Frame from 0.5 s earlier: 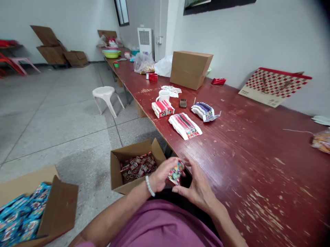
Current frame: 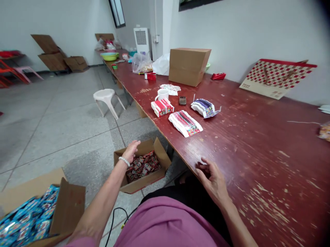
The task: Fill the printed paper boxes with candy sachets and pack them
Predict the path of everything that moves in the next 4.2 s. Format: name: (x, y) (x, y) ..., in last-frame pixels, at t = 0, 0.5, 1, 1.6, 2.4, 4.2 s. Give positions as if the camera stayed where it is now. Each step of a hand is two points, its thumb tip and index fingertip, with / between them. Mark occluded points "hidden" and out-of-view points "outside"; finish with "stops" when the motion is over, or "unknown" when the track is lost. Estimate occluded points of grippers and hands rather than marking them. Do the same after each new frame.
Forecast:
left hand: (141, 141)/(140, 142) (155, 145)/(154, 141) (199, 150)/(201, 150) (194, 149)/(198, 146) (195, 148)/(198, 147) (200, 71)/(204, 61)
right hand: (199, 169)/(202, 159) (212, 158)/(218, 152) (237, 144)/(245, 142) (218, 118)/(224, 115) (209, 110)/(220, 107) unknown

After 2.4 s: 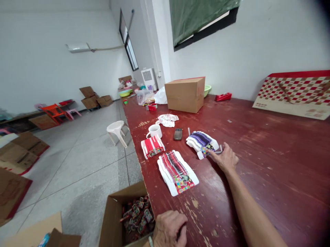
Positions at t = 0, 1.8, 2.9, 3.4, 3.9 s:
left hand: (181, 227)/(186, 225) (187, 107)/(190, 96) (198, 83)/(195, 80) (193, 86)/(194, 82) (196, 88)/(194, 81)

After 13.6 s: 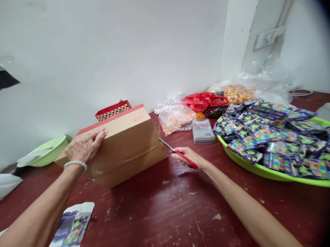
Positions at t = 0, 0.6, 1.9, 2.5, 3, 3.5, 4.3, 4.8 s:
brown cardboard carton with red stripe: (119, 146) (119, 146) hidden (126, 146) (123, 147) (121, 148) stops
red-handled scissors: (176, 152) (177, 153) (178, 167) (113, 194) (113, 184) (124, 176) (149, 161) (171, 151)
right hand: (171, 155)/(170, 155) (171, 156)/(170, 155) (172, 172)/(174, 171) (115, 197)/(119, 187) (117, 181)/(119, 180) (128, 174)/(131, 172) (153, 160)/(155, 158) (173, 151)/(173, 148)

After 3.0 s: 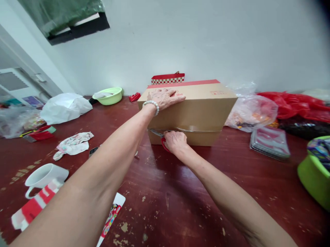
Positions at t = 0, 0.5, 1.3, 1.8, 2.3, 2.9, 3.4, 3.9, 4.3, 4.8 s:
brown cardboard carton with red stripe: (187, 113) (185, 113) (183, 113) (182, 113) (182, 113) (181, 113) (183, 115) (183, 127) (184, 123) (184, 124)
red-handled scissors: (163, 139) (175, 138) (202, 137) (230, 139) (274, 105) (200, 84) (205, 86) (206, 88) (208, 84) (208, 85)
right hand: (168, 139)/(167, 139) (181, 137)/(181, 138) (210, 138)/(208, 137) (235, 140)/(233, 138) (271, 111)/(280, 101) (203, 86)/(204, 79) (205, 88)/(206, 79) stops

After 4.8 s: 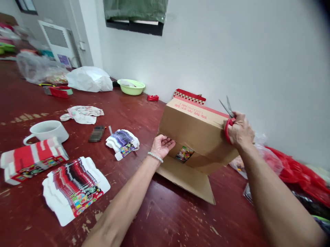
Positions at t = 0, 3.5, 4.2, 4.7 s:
brown cardboard carton with red stripe: (195, 142) (191, 142) (177, 146) (172, 147)
red-handled scissors: (230, 119) (164, 142) (152, 147) (160, 141)
right hand: (228, 120)/(232, 113) (167, 150)/(167, 146) (145, 149)/(151, 147) (151, 139)/(154, 141)

